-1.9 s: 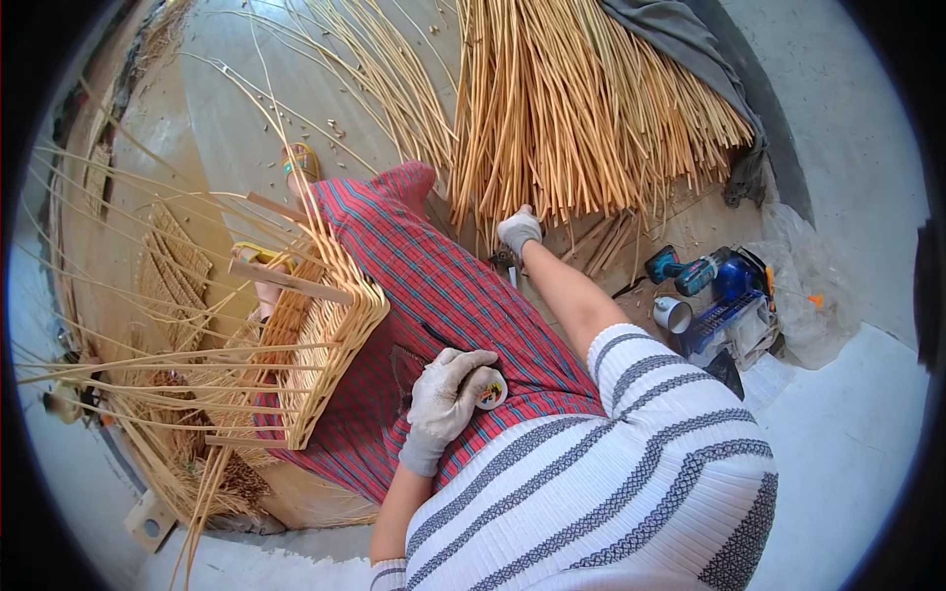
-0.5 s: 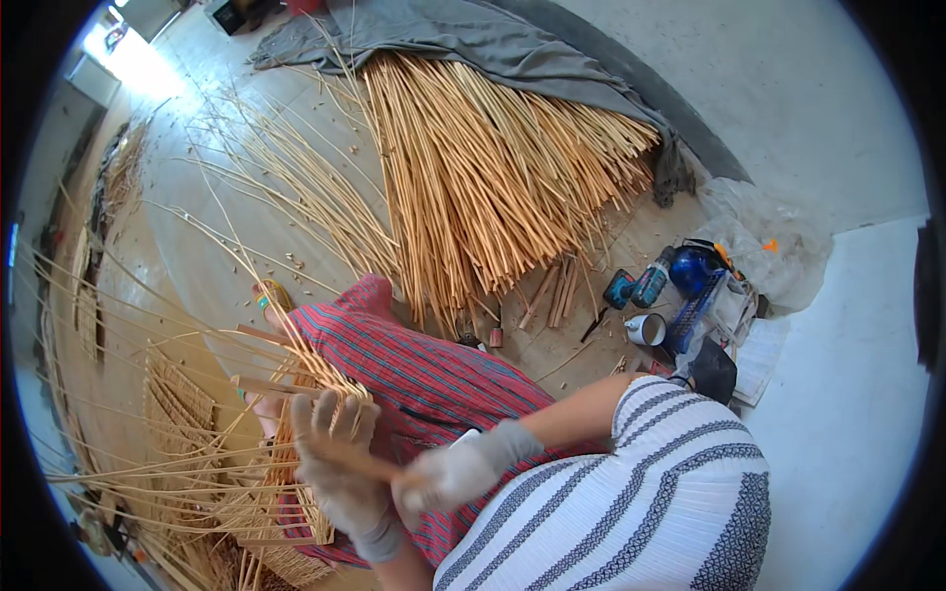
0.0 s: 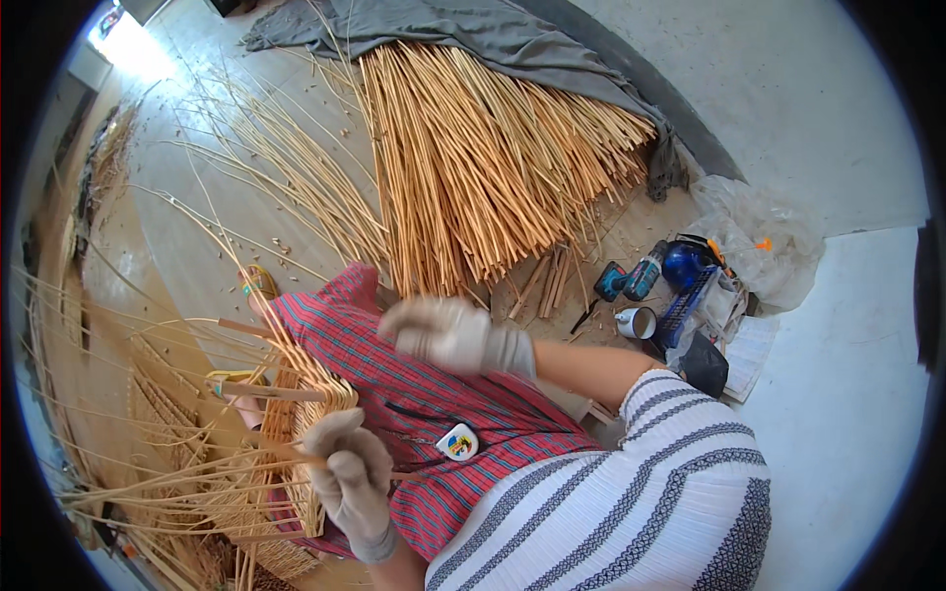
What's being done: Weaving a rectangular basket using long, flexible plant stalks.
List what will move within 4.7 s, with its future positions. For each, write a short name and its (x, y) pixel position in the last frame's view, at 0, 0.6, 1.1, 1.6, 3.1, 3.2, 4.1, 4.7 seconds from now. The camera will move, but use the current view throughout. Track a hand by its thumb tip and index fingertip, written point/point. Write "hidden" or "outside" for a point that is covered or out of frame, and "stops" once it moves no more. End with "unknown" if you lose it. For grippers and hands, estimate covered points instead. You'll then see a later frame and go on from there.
small bunch of thick stalks: (273, 446) (317, 264) (321, 273) (320, 272) (327, 300) (328, 299) (330, 298) (326, 327)
left hand: (332, 453)/(348, 417) (375, 387)/(386, 372) (376, 389)/(387, 375) (376, 390)/(385, 376) (376, 383)/(386, 367) (376, 381)/(386, 366) (378, 402)/(385, 375) (352, 355)/(366, 329)
right hand: (408, 346)/(393, 332) (450, 237)/(475, 218) (384, 276)/(409, 247) (429, 255)/(440, 233) (454, 335)/(436, 336) (443, 344)/(428, 348) (332, 500)/(319, 501) (476, 265)/(467, 261)

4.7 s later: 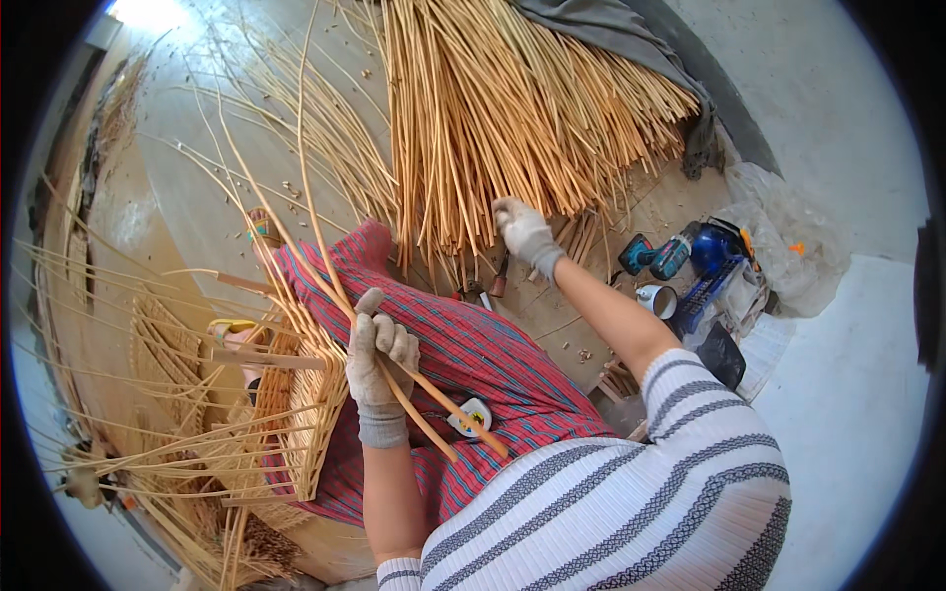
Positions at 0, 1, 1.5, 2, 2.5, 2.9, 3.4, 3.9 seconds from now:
right hand: (501, 221)/(491, 216) (539, 193)/(545, 196) (498, 208)/(499, 213) (444, 225)/(444, 227) (482, 229)/(486, 223) (492, 220)/(495, 216) (527, 204)/(521, 198) (521, 261)/(514, 262)

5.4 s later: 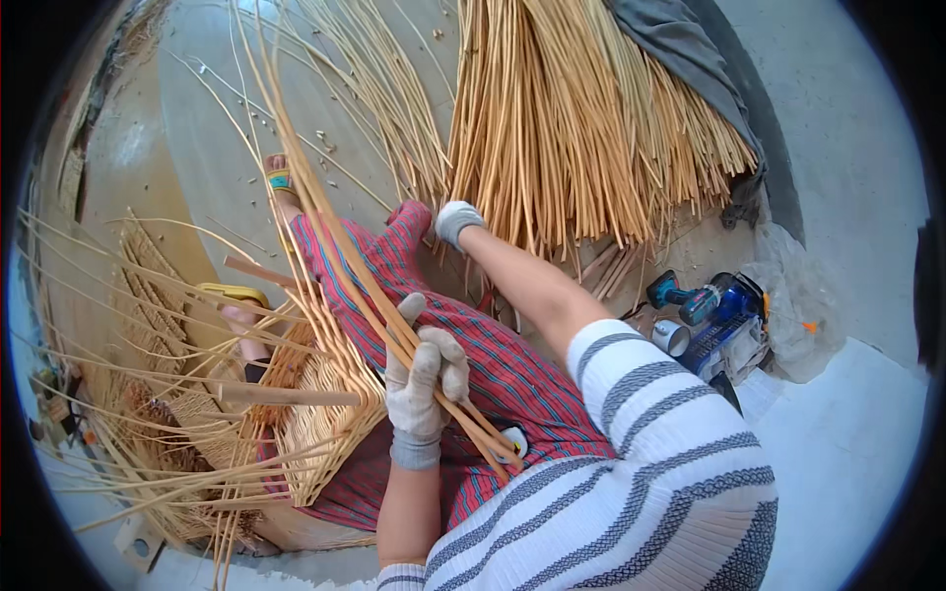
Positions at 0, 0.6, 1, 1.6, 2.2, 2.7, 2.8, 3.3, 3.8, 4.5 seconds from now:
small bunch of thick stalks: (347, 266) (369, 277) (377, 271) (376, 278) (371, 275) (370, 287) (370, 288) (368, 248) (385, 228) (393, 243)
left hand: (422, 349)/(415, 301) (435, 350)/(422, 296) (430, 350)/(423, 296) (428, 349)/(419, 294) (426, 344)/(416, 291) (425, 351)/(411, 295) (421, 348)/(404, 296) (431, 338)/(417, 288) (443, 321)/(428, 273) (443, 323)/(432, 275)
right hand: (437, 220)/(447, 224) (588, 216)/(604, 218) (565, 222)/(568, 228) (496, 232)/(500, 229) (538, 233)/(542, 227) (453, 457)/(408, 425) (478, 376)/(449, 329) (583, 235)/(580, 219) (499, 225)/(536, 205) (469, 233)/(484, 204)

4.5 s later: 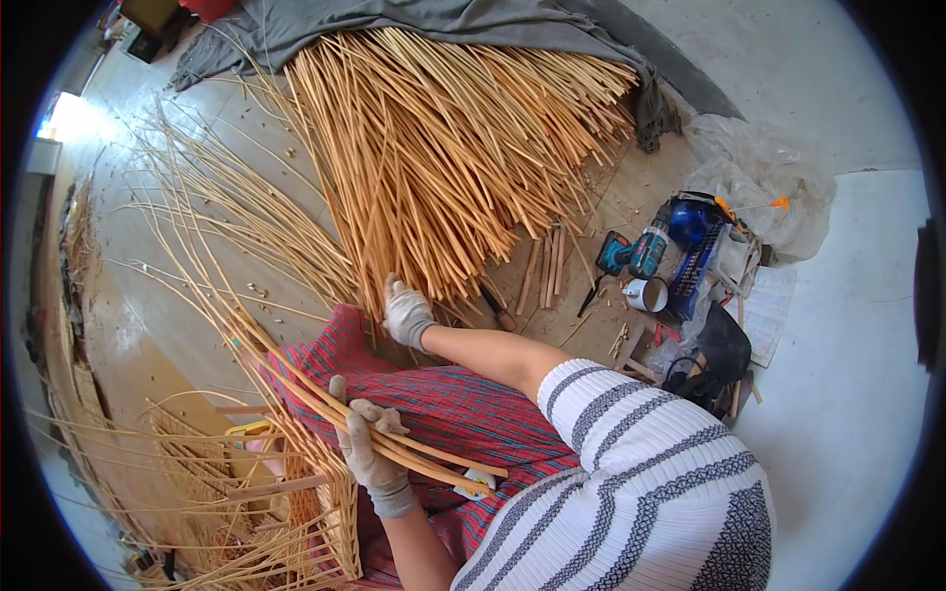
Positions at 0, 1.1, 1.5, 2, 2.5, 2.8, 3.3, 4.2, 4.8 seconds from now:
small bunch of thick stalks: (288, 377) (262, 139) (783, 65) (756, 147) (769, 163) (795, 201) stops
long flexible weaving stalk: hidden hidden hidden hidden hidden hidden hidden (431, 203) (361, 202)
left hand: (348, 418)/(337, 380) (505, 312)/(446, 273) (435, 387)/(414, 354) (371, 485)/(360, 462) (383, 464)/(375, 440) (389, 458)/(382, 439) (403, 454)/(402, 439) (409, 466)/(408, 450) (412, 472)/(411, 455)
right hand: (399, 306)/(401, 275) (183, 227)/(224, 169) (772, 20)/(782, 26) (733, 141)/(740, 141) (741, 131)/(744, 134) (693, 245)/(677, 249) (503, 549)/(491, 519) (452, 258)/(464, 239) (391, 253)/(404, 231)

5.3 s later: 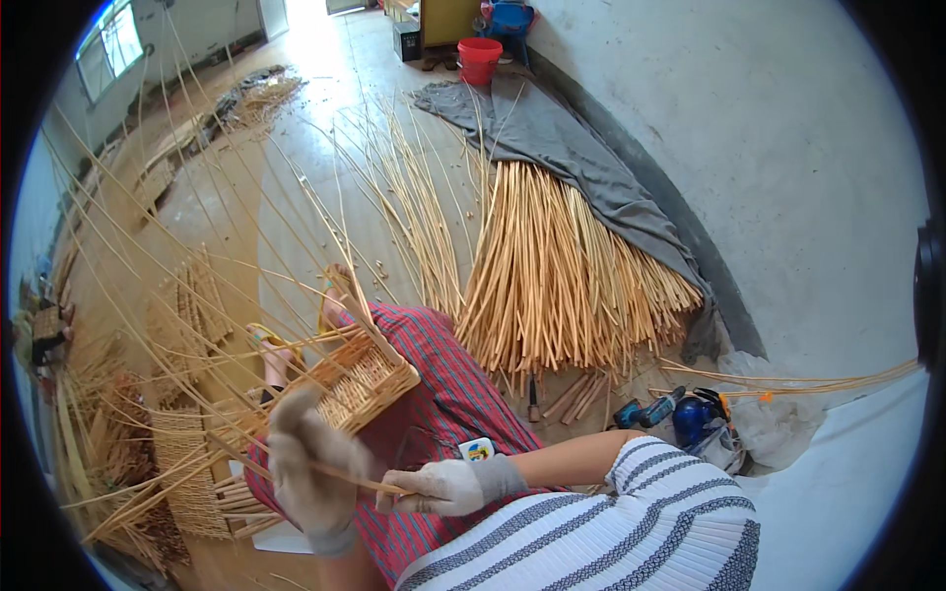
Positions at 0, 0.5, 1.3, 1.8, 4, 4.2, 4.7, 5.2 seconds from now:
rectangular wicker basket: (340, 392) (340, 392) (321, 414) (333, 411) (326, 421) stops
long flexible weaving stalk: (244, 431) (507, 259) (512, 320) (391, 315) (466, 262) (471, 258) (498, 245) (316, 529)
left hand: (304, 434)/(326, 393) (445, 433)/(446, 430) (325, 417)/(311, 384) (390, 375)/(391, 376) (410, 376)/(378, 337) (403, 378)/(378, 337) (407, 384)/(382, 342) (397, 414)/(397, 406)
right hand: (405, 499)/(388, 497) (458, 380)/(432, 352) (517, 315)/(512, 308) (385, 274)/(386, 264) (421, 270)/(411, 276) (480, 246)/(444, 248) (496, 281)/(466, 326) (362, 348)/(362, 314)

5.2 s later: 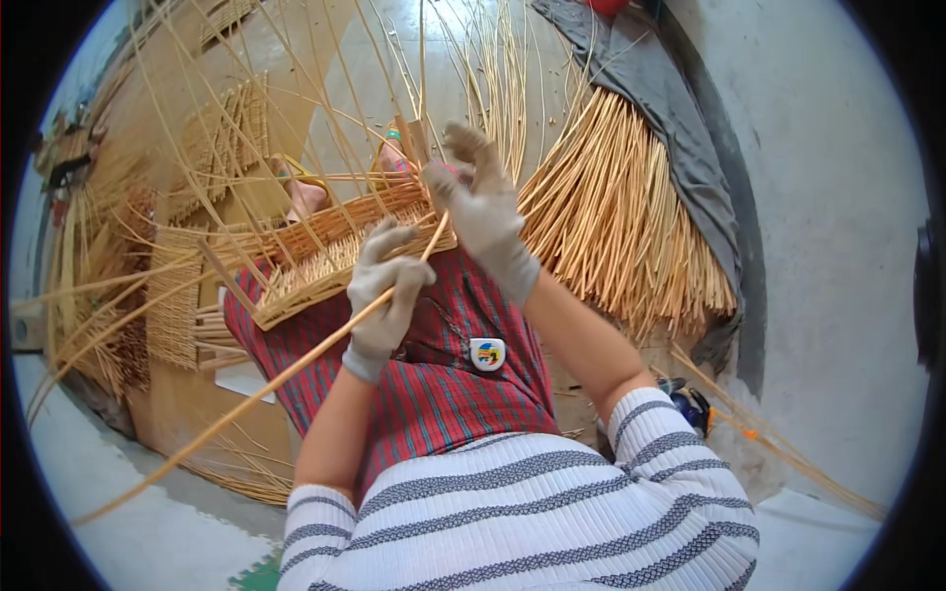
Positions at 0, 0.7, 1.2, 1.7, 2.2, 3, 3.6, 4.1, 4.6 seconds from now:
rectangular wicker basket: (337, 259) (362, 228) (367, 236) (355, 252) (355, 252) (356, 238) (355, 250) stops
long flexible weaving stalk: (281, 380) (349, 86) hidden hidden hidden hidden hidden hidden hidden
long flexible weaving stalk: hidden hidden hidden (572, 230) (534, 183) (551, 182) (557, 160) (328, 123) (547, 164)
left hand: (418, 276)/(421, 267) (391, 99)/(381, 103) (417, 233)/(425, 218) (471, 332)/(476, 321) (434, 260)/(457, 239) (322, 257)/(335, 223) (382, 232)/(389, 242) (384, 228)/(390, 238) (400, 226)/(389, 248)
right hand: (410, 189)/(422, 155) (411, 207)/(430, 195) (425, 190)/(430, 176) (543, 263)/(551, 269) (485, 270)/(462, 282) (490, 197)/(498, 192) (485, 191)/(488, 191) (321, 141)/(312, 120) (505, 184)/(475, 190)

